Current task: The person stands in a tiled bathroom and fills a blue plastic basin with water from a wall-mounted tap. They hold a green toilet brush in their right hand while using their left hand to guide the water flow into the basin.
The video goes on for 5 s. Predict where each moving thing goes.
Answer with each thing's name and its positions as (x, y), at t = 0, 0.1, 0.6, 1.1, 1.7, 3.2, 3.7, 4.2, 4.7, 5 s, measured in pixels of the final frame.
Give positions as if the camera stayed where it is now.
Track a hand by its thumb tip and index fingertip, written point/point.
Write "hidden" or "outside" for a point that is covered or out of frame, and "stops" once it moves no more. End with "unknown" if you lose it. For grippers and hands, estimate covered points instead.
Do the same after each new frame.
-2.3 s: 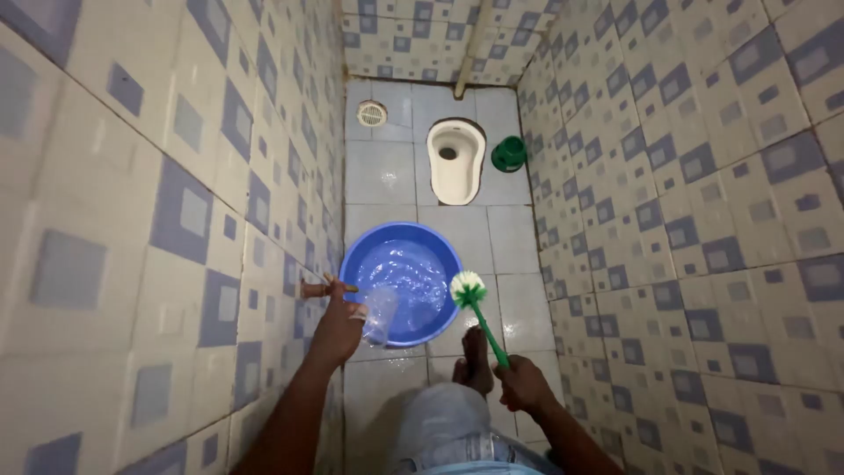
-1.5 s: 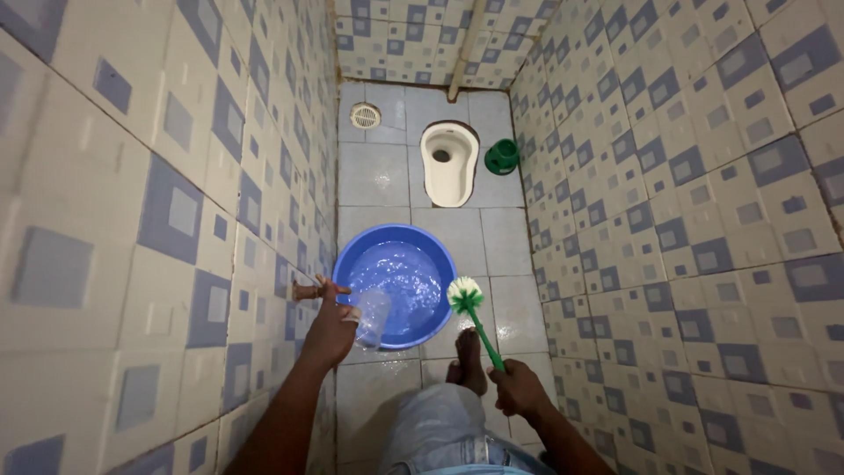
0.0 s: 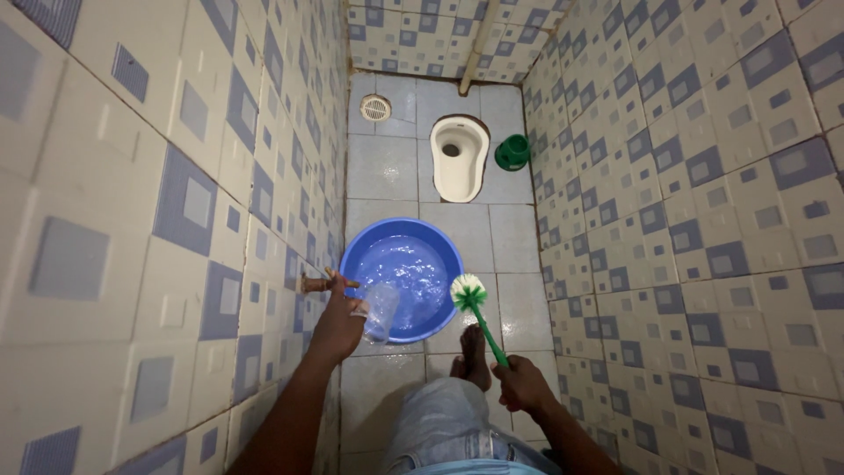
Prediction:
clear plastic mug: (378, 311) (379, 311) (380, 312) (379, 313) (380, 310) (371, 308) (361, 297) (386, 319) (380, 315) (385, 320)
left hand: (363, 310)/(335, 271) (362, 311)/(333, 271) (365, 308)/(335, 271) (360, 320)/(336, 276) (364, 311)/(333, 271) (355, 298)/(344, 273) (360, 307)/(354, 289) (370, 317)/(371, 310) stops

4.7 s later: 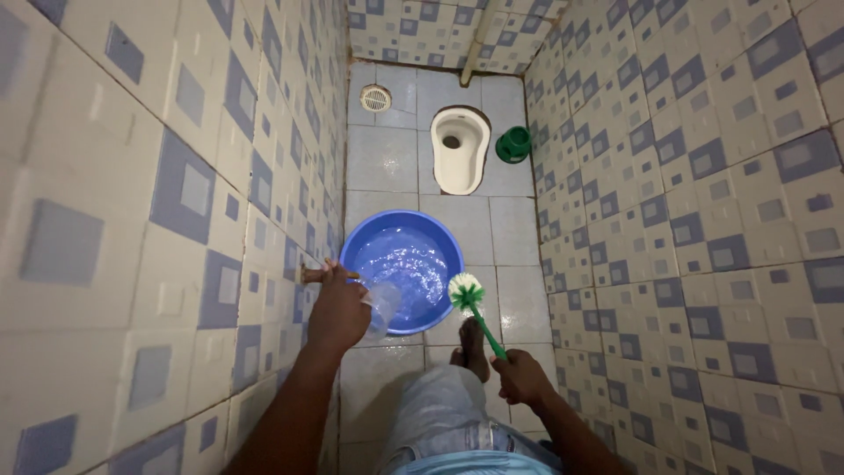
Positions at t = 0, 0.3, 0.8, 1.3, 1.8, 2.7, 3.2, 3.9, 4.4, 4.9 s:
left hand: (361, 304)/(364, 293) (371, 307)/(369, 297) (362, 296)/(351, 275) (364, 295)/(355, 289) (363, 296)/(353, 287) (365, 296)/(354, 287) (369, 295)/(359, 288) stops

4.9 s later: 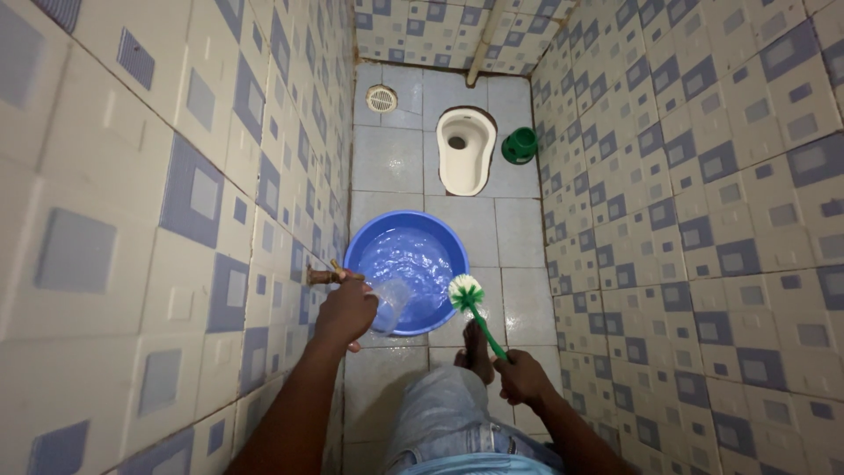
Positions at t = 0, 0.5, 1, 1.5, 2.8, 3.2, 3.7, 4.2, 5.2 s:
clear plastic mug: (389, 303) (386, 304) (387, 308) (382, 311) (384, 309) (387, 306) (389, 308) (385, 320) (394, 323)
left hand: (373, 298)/(366, 290) (370, 298)/(367, 293) (369, 301)/(363, 292) (365, 297)/(344, 280) (364, 310)/(360, 296) (371, 300)/(349, 270) (370, 300)/(358, 289) (369, 309)/(334, 273) (383, 311)/(370, 307)

